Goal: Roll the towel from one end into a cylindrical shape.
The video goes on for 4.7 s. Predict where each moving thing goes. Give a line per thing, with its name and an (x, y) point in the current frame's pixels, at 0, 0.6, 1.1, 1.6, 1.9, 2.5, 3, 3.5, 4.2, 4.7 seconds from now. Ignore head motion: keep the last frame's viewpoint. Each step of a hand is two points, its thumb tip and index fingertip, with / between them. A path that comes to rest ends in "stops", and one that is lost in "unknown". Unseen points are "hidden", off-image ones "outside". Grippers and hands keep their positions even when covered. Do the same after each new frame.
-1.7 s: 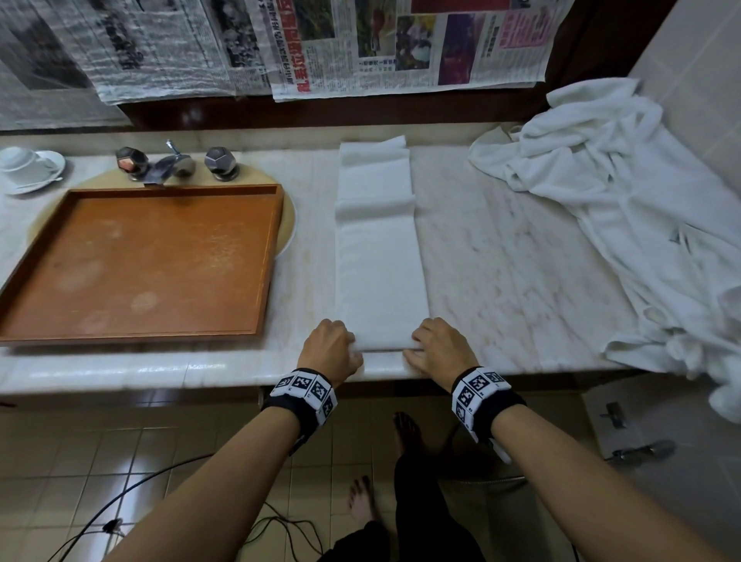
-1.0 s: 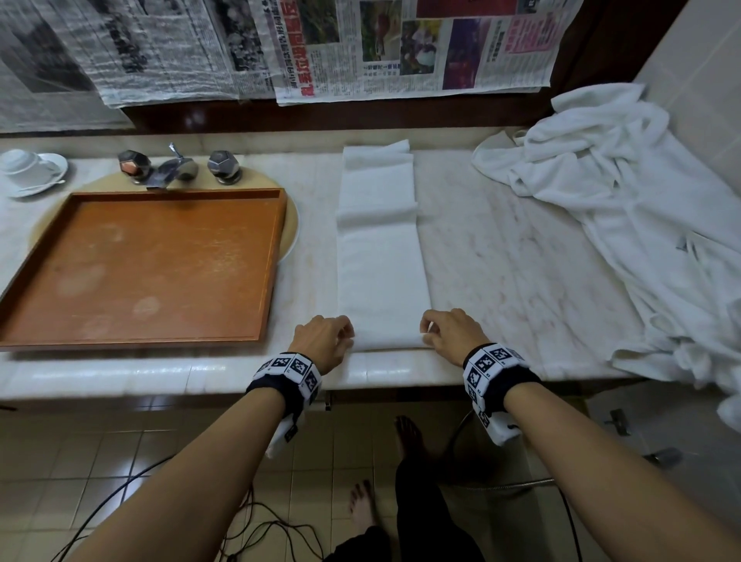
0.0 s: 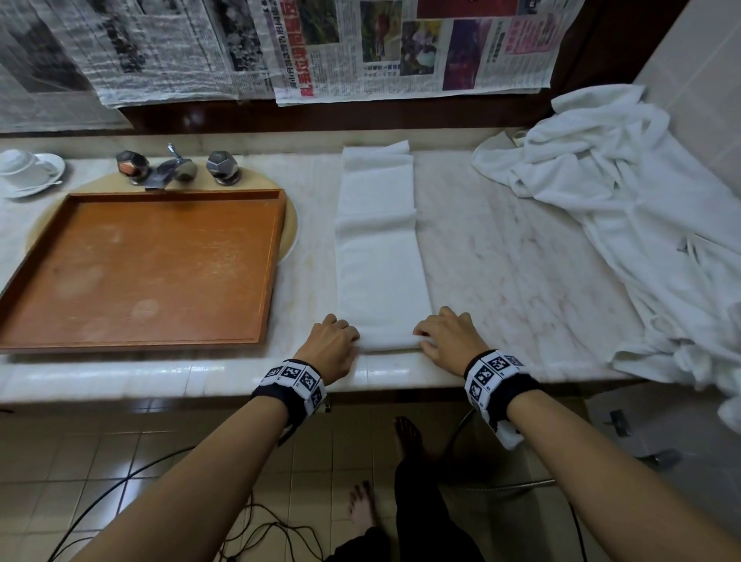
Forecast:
left hand: (358, 344)/(355, 337) (354, 339)/(362, 339) (360, 342)/(363, 333) (359, 334)/(365, 335) (373, 351)/(369, 342) (372, 337)/(376, 332) (384, 361)/(377, 351) (373, 357)/(376, 345) (385, 352)/(383, 346) (378, 341)/(388, 326)
right hand: (422, 337)/(415, 331) (420, 342)/(417, 345) (424, 341)/(409, 332) (419, 334)/(414, 334) (408, 363)/(407, 347) (413, 338)/(407, 335) (409, 377)/(404, 352) (407, 340)/(396, 334) (408, 340)/(395, 324) (413, 338)/(395, 320)

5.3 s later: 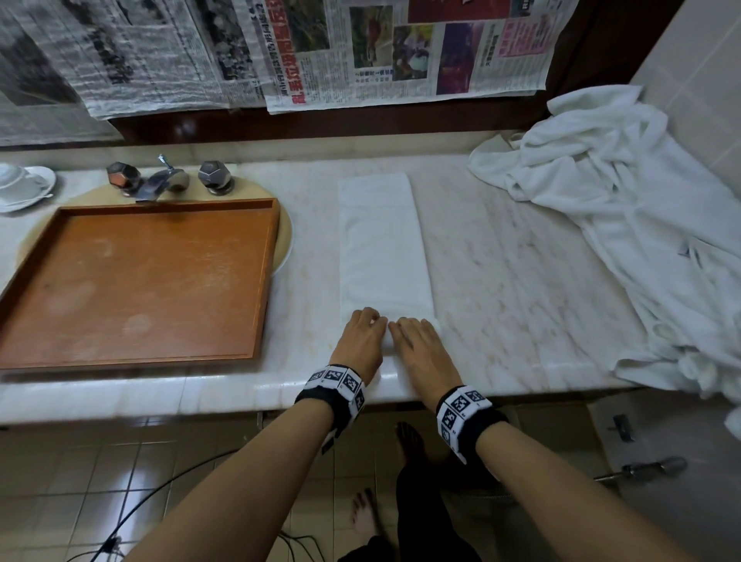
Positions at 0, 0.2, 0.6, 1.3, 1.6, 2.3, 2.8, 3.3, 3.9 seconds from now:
white hand towel: (384, 264) (384, 267) (382, 269) (383, 270) (384, 278) (383, 282) stops
left hand: (369, 339)/(384, 325) (369, 362)/(383, 333) (373, 342)/(386, 326) (377, 335)/(390, 319) (375, 364)/(388, 329) (370, 364)/(386, 326) (369, 353)/(386, 321) (375, 319)/(386, 304) (371, 341)/(386, 314)
right hand: (409, 362)/(395, 330) (416, 358)/(395, 331) (413, 364)/(402, 329) (418, 359)/(401, 327) (416, 345)/(396, 327) (399, 327)/(396, 323) (409, 329)/(395, 316) (410, 340)/(401, 310) (407, 340)/(401, 310)

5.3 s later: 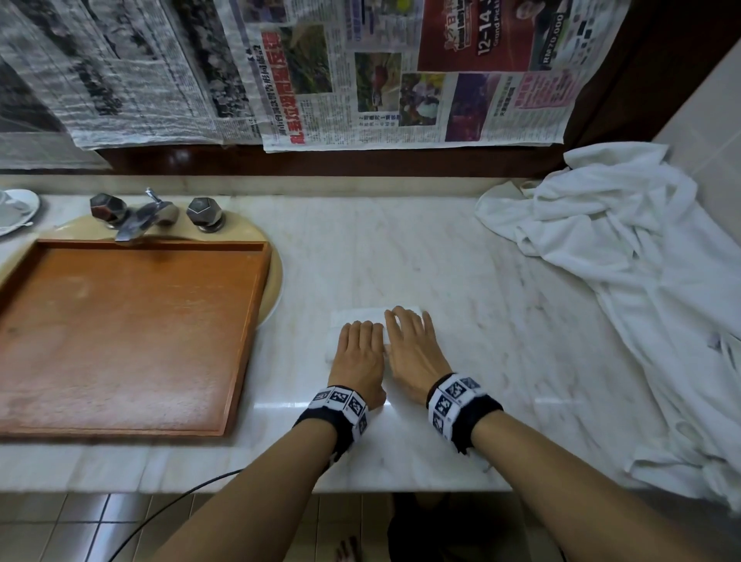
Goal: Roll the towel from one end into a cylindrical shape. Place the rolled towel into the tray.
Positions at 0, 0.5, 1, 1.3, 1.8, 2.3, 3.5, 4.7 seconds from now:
white hand towel: (383, 334) (387, 331) (371, 326) (298, 331) (200, 354) (204, 359) (213, 331) (213, 331)
left hand: (377, 378)/(374, 325) (384, 348)/(372, 301) (371, 351)/(356, 312) (303, 367)/(278, 324) (221, 345)/(200, 357) (218, 337)/(197, 370) (155, 415)/(166, 424) (581, 358)/(581, 367)
right hand: (387, 349)/(390, 320) (386, 351)/(391, 301) (372, 349)/(378, 314) (296, 358)/(303, 302) (278, 406)/(300, 366) (277, 405)/(300, 365) (276, 406)/(300, 366) (642, 373)/(638, 357)

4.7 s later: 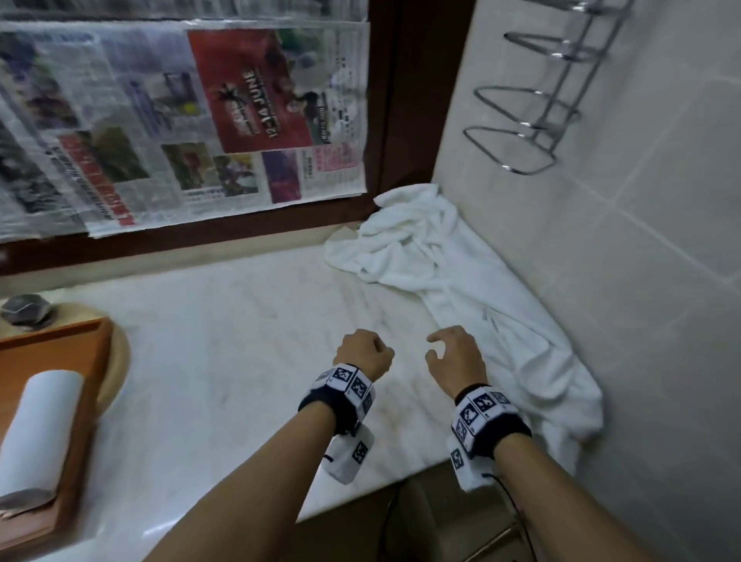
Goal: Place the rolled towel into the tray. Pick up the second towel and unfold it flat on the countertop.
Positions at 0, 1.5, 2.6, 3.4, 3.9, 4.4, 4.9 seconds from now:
white hand towel: hidden (205, 240) (131, 164) (135, 172) outside (206, 304) (275, 389)
left hand: (390, 352)/(392, 360) outside outside outside unknown
right hand: (436, 351)/(433, 340) outside outside outside unknown

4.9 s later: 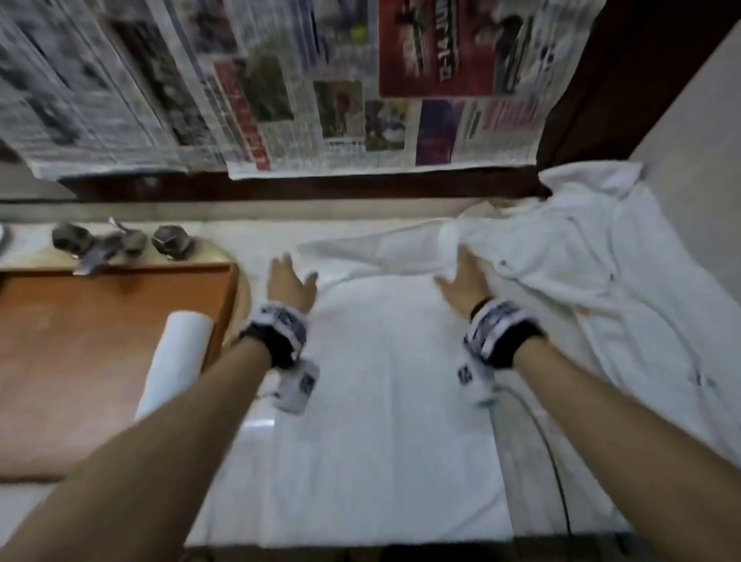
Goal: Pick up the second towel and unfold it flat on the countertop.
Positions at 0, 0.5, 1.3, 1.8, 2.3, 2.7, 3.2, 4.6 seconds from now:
white hand towel: (388, 382) (387, 361) (381, 370) (381, 370) (382, 370) (383, 370) (385, 368) (388, 341)
left hand: (316, 272)/(295, 259) (382, 324)/(367, 303) (359, 404)/(345, 372) (368, 443)/(362, 405) (369, 468)/(359, 424) (333, 466)/(319, 422) (380, 428)/(365, 391) (349, 270)/(330, 260)
right hand: (437, 274)/(453, 254) (384, 337)/(392, 306) (393, 414)/(405, 375) (386, 451)/(390, 408) (384, 472)/(385, 428) (437, 468)/(443, 425) (386, 425)/(388, 387) (416, 277)/(439, 257)

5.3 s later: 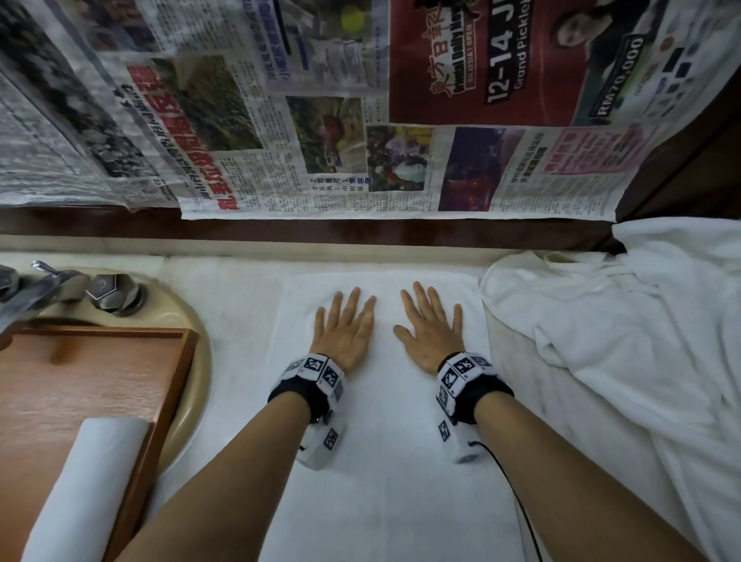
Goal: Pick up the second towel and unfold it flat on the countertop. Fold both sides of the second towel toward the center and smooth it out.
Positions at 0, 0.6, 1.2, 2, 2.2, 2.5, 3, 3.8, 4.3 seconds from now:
white hand towel: (387, 429) (383, 454) (380, 498) (383, 473) (381, 462) (386, 464) (374, 486) (317, 494) (319, 456)
left hand: (365, 314)/(367, 294) (374, 340)/(364, 315) (332, 521)/(327, 468) (352, 372)/(343, 344) (322, 364)/(317, 332) (316, 366)/(316, 331) (393, 370)/(379, 396) (321, 396)/(307, 426) (268, 384)/(267, 407)
right hand: (399, 326)/(406, 292) (390, 380)/(402, 335) (422, 539)/(434, 480) (396, 367)/(401, 333) (441, 317)/(438, 294) (468, 288)/(464, 283) (385, 286)/(377, 282) (342, 267)/(336, 271) (321, 281)/(311, 278)

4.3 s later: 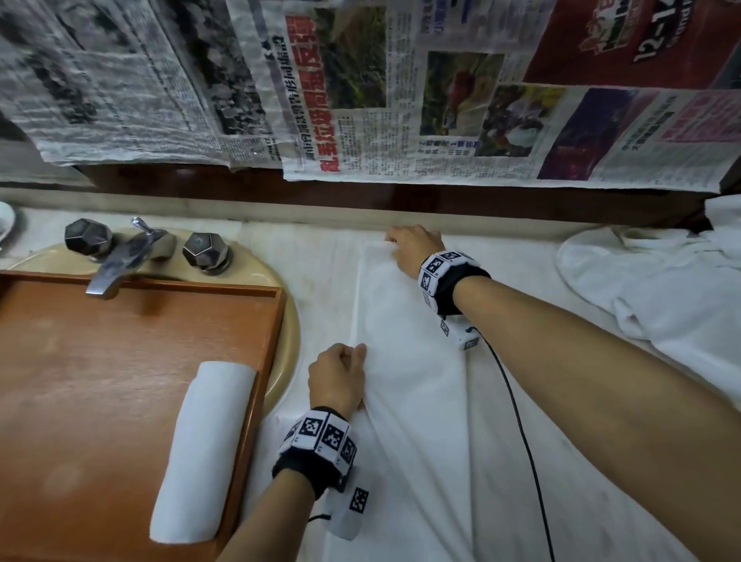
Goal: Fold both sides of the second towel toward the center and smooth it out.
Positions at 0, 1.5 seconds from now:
white hand towel: (408, 411) (411, 450)
left hand: (361, 341)/(360, 363) (376, 358)/(367, 360)
right hand: (402, 249)/(390, 246) (452, 439)/(441, 412)

